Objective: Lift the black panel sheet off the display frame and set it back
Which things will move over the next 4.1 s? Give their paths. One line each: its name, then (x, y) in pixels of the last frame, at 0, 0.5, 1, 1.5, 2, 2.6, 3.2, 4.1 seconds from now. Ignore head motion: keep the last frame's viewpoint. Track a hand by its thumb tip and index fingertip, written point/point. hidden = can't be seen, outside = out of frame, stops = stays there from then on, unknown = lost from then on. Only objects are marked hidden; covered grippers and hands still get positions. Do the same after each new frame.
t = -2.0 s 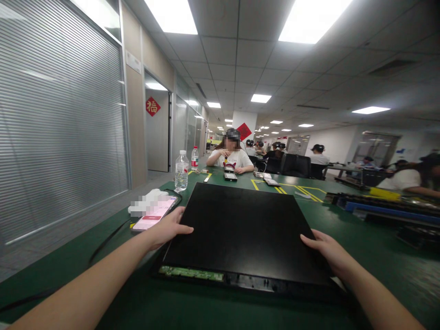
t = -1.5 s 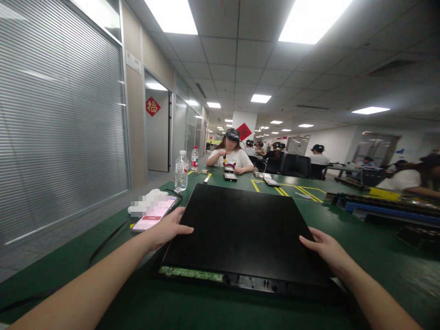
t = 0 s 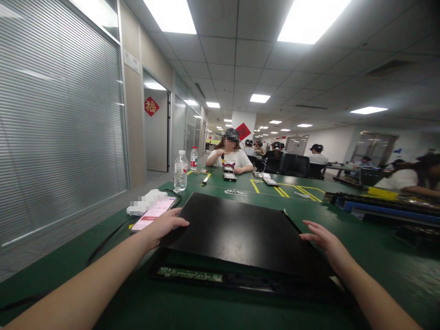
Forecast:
left hand: (191, 223)/(192, 211) (195, 225)/(195, 214) (193, 226)/(197, 214) (195, 226)/(197, 213) (196, 225)/(195, 215) (195, 221)/(195, 215) (194, 219)/(194, 210) (190, 232)/(188, 225)
right hand: (309, 224)/(303, 221) (308, 225)/(304, 225) (306, 228)/(302, 229) (303, 233)/(301, 234) (304, 236)/(301, 236) (304, 237)/(301, 237) (308, 227)/(304, 230) (305, 230)/(302, 234)

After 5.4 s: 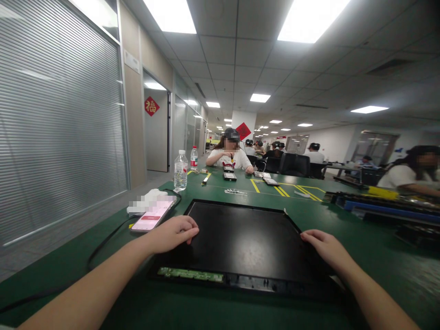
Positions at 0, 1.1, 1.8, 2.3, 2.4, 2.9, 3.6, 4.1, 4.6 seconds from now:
left hand: (199, 232)/(190, 245) (179, 264)/(199, 239) (190, 232)/(193, 226) (180, 228)/(190, 226) (179, 228)/(189, 225) (177, 229)/(190, 225) (177, 230)/(190, 224) (176, 229)/(189, 220) (176, 229)/(187, 219)
right hand: (304, 235)/(300, 238) (304, 235)/(301, 239) (304, 236)/(300, 239) (304, 236)/(301, 239) (306, 236)/(302, 237) (311, 246)/(302, 242) (319, 251)/(303, 241) stops

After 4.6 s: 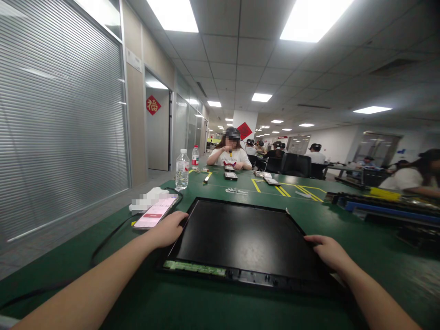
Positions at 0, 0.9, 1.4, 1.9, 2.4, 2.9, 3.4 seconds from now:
black panel sheet: (243, 234) (242, 235) (242, 235) (243, 228) (243, 227) stops
left hand: (179, 226)/(190, 217) (180, 227)/(192, 220) (181, 227)/(193, 217) (187, 220)/(195, 205) (190, 213)/(188, 203) (192, 213)/(190, 199) (195, 216)/(199, 207)

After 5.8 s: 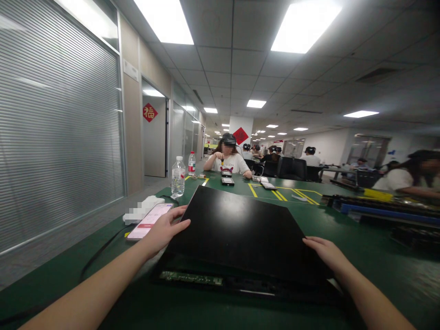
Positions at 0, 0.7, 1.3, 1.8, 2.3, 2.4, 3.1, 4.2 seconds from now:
black panel sheet: (242, 229) (249, 224) (295, 225) (336, 225) (339, 229) (339, 230) (334, 228) (334, 228)
left hand: (191, 220)/(195, 211) (188, 218)/(190, 219) (186, 226)/(186, 219) (188, 227)/(183, 232) (188, 231)/(181, 237) (190, 230)/(178, 239) (188, 236)/(188, 237) (187, 238)/(188, 238)
right hand: (305, 239)/(301, 240) (315, 229)/(307, 232) unknown

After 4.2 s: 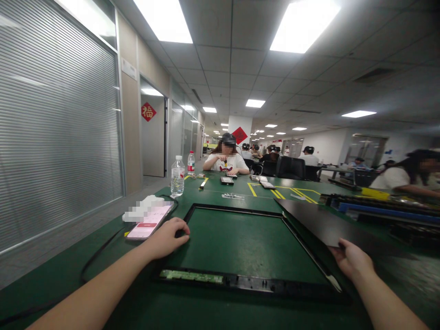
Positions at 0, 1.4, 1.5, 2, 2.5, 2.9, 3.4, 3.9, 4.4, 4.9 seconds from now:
black panel sheet: (332, 225) (332, 225) (324, 225) (290, 223) (248, 221) (235, 218) (234, 223) (236, 226) (236, 228) (238, 230)
left hand: (188, 237)/(188, 236) (177, 236)/(189, 226) (181, 232)/(189, 225) (183, 208)/(188, 210) (187, 213)/(191, 207) (182, 208)/(186, 200) (184, 212)/(188, 205) (187, 219)/(189, 212) (190, 221)/(190, 215) (193, 224)/(194, 216)

